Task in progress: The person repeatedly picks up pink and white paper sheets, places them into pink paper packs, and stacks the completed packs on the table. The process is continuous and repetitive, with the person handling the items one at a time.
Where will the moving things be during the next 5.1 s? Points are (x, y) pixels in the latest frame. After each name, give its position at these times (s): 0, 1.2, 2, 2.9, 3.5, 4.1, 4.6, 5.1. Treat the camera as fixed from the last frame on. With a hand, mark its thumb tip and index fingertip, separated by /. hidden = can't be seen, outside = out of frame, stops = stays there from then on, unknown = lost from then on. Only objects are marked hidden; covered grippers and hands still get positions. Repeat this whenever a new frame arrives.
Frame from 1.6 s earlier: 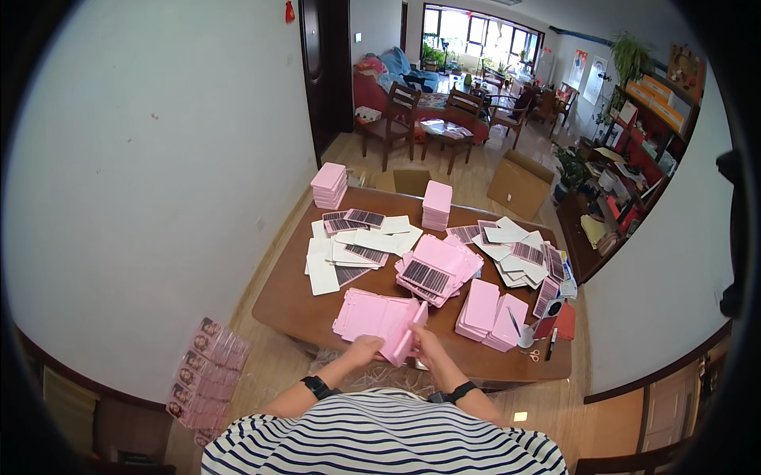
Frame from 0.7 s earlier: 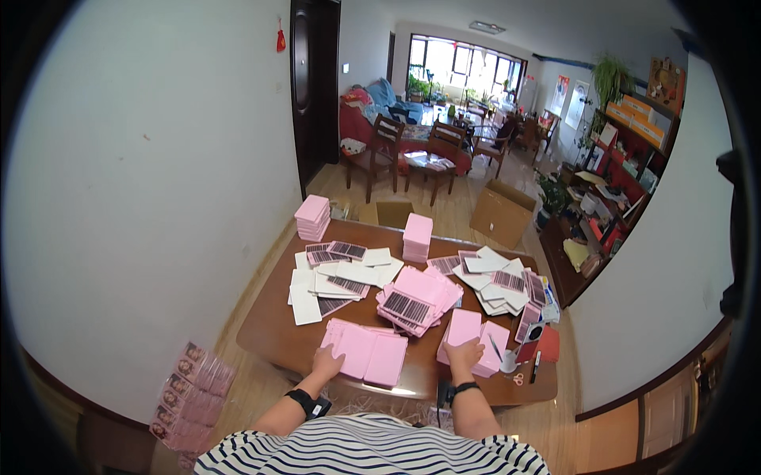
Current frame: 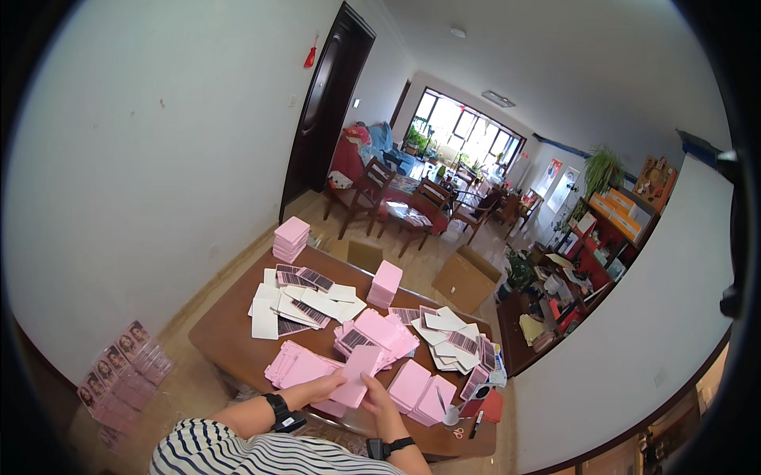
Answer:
pink hinged plastic case: (358, 374) (337, 384) (326, 391) (333, 382) (328, 375) stops
pink hinged plastic case: (409, 384) (409, 384) (409, 384) (409, 384) (413, 381) (423, 369) (362, 369) (347, 377)
left hand: (346, 379)/(352, 374) (342, 373)/(332, 376) (287, 387)/(297, 389) (320, 374)/(318, 362) (353, 390)/(355, 384) (367, 386)/(367, 381) (360, 390)/(366, 372) (350, 398)/(353, 385)
right hand: (361, 372)/(351, 368) (327, 382)/(345, 375) (361, 402)/(350, 399) (393, 388)/(424, 389) (389, 393)/(414, 390) (432, 387)/(431, 381) (367, 381)/(378, 372) (337, 382)/(346, 370)

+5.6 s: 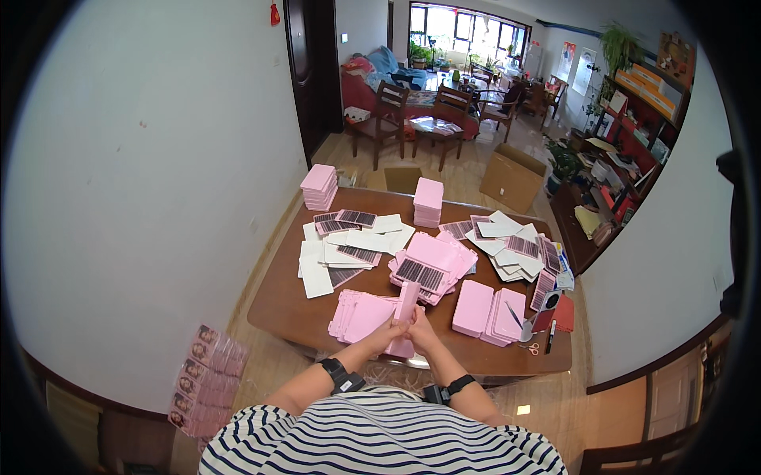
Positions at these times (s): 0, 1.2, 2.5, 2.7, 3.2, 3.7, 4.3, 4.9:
pink hinged plastic case: (404, 311) (397, 318) (377, 314) (376, 322) stops
dark metal tweezers: (515, 315) (515, 315) (515, 315) (515, 315) (515, 315) (513, 314) (510, 312) (418, 288)
left hand: (407, 323)/(414, 324) (381, 338)/(384, 330) (341, 335)/(347, 328) (337, 340)/(344, 337) (370, 259)/(370, 245) (372, 252)/(376, 238) (366, 253)/(370, 237) (351, 254)/(350, 252)
right hand: (394, 320)/(402, 304) (384, 326)/(400, 321) (410, 314)/(396, 314) (412, 326)/(404, 330) (436, 338)/(442, 342) (509, 327)/(512, 325) (511, 317)/(513, 317) (405, 282)/(408, 281)

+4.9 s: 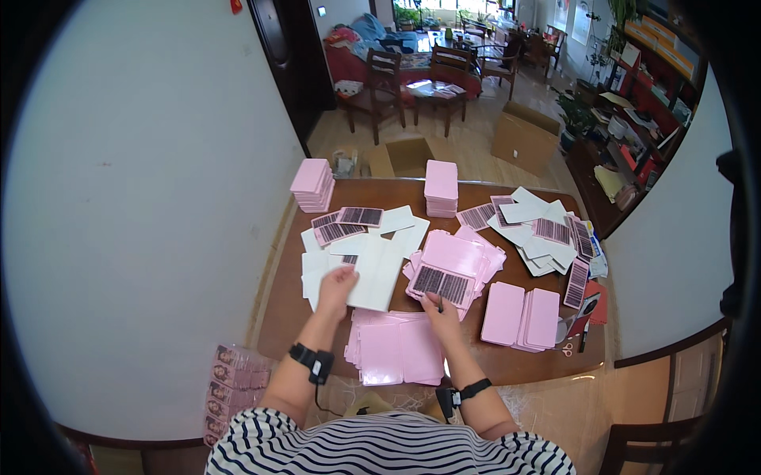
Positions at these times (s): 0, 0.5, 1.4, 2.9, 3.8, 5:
white-backed pink eyelash card: (376, 273) (419, 356) (434, 385) (476, 394) (451, 388) (368, 361)
dark metal tweezers: (440, 305) (445, 330) (432, 346) (463, 348) (470, 339) (454, 396)
left hand: (357, 274)/(356, 269) (373, 310)/(392, 291) (383, 324)/(417, 304) (441, 345)/(468, 327) (398, 329)/(435, 309) (342, 316)/(341, 296)
right hand: (424, 301)/(427, 295) (426, 334)/(427, 336) (434, 351)/(432, 347) (460, 348)/(459, 343) (475, 344)/(471, 344) (460, 398)/(465, 396)

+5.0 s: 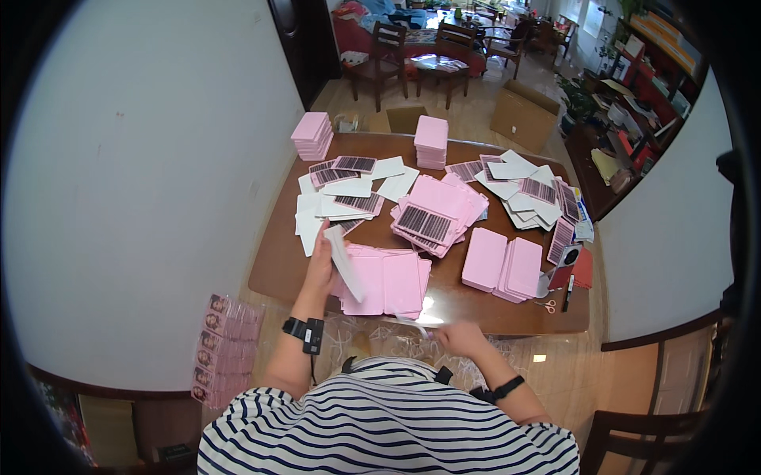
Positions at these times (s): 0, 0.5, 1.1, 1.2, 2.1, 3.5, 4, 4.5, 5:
pink hinged plastic case: (382, 284) (382, 284) (384, 287) (384, 284) (380, 283) (367, 276) stops
white-backed pink eyelash card: (345, 264) (381, 283) (438, 267) (440, 263) (460, 263) (377, 295) stops
dark metal tweezers: (433, 334) (426, 283) (479, 271) (484, 266) (503, 275) (422, 291) (415, 293) (418, 289) (411, 292)
left hand: (327, 236)/(329, 223) (408, 306)/(395, 249) (393, 306)/(398, 317) (388, 304)/(386, 309) (371, 296)/(371, 286) (354, 311)/(341, 285) (356, 310)/(341, 285) (350, 295)/(334, 273) (369, 315)/(364, 287)
right hand: (440, 338)/(445, 338) (416, 286)/(420, 288) (471, 272)/(473, 266) (473, 267)/(474, 261) (490, 273)/(492, 271) (412, 297)/(415, 301) (407, 296)/(412, 295) stops

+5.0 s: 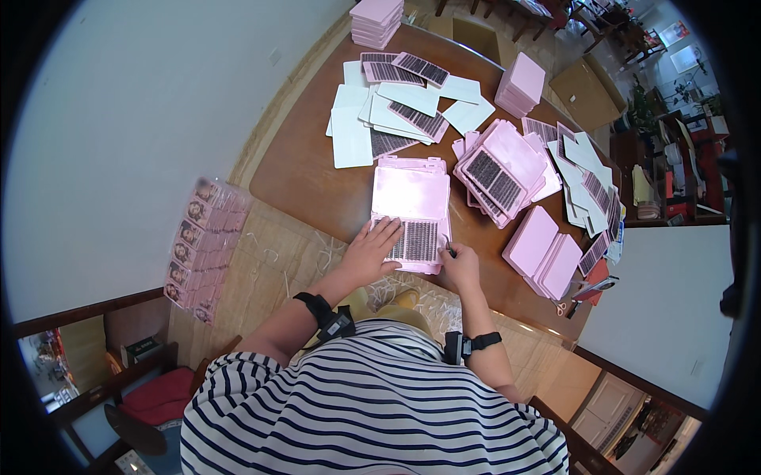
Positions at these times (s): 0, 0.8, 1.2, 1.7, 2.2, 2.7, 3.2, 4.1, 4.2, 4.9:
pink hinged plastic case: (409, 217) (409, 217) (409, 217) (409, 217) (460, 184) (521, 171) stops
white-backed pink eyelash card: (409, 240) (409, 240) (408, 240) (408, 238) (458, 205) (506, 176) stops
white-backed pink eyelash card: (409, 97) (409, 97) (409, 97) (409, 97) (409, 97) (409, 97) (410, 97) (460, 174) (465, 182) (460, 265)
dark metal tweezers: (449, 248) (464, 247) (442, 249) (445, 255) (507, 224) (520, 249) (508, 287) (479, 209) (478, 218) (483, 230)
left hand: (396, 263)/(401, 229) (396, 264)/(403, 232) (396, 263)/(403, 232) (396, 260)/(402, 229) (348, 204)/(339, 184) (389, 136)/(391, 123) (416, 115)/(416, 114) (446, 149)/(437, 142) (464, 166)/(433, 139) (455, 226)/(474, 201)
right hand: (441, 250)/(444, 252) (451, 252)/(448, 252) (444, 250)/(440, 245) (442, 259)/(446, 252) (501, 223)/(500, 213) (510, 241)/(514, 238) (502, 277)/(504, 274) (467, 206)/(470, 200) (471, 214)/(474, 205) (486, 231)/(481, 229)

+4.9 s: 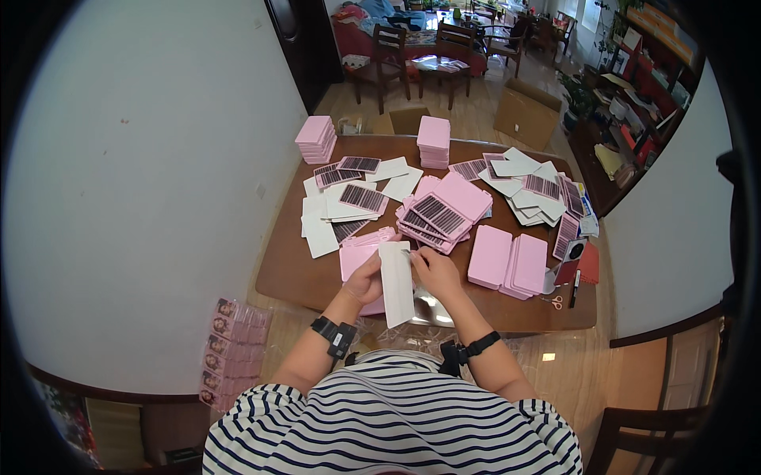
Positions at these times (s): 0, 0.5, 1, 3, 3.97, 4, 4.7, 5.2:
white-backed pink eyelash card: (397, 283) (381, 276) (403, 293) (387, 278) (386, 296) (384, 297) (380, 302) (376, 302)
dark metal tweezers: (415, 255) (413, 274) (411, 294) (465, 334) (433, 296) (431, 298) (424, 301) (414, 302)
left hand: (379, 254)/(398, 237) (361, 248)/(379, 230) (388, 261)/(407, 247) (397, 296)/(386, 249) (352, 301)/(357, 304) (353, 301)/(358, 304) (353, 304)/(358, 305) (360, 308)/(357, 307)
right hand: (415, 254)/(416, 256) (447, 341)/(456, 337) (413, 297)/(417, 302) (460, 338)/(470, 330) (423, 296)/(421, 298) (420, 299)/(418, 301) (413, 303)/(412, 309) (407, 303)/(411, 306)

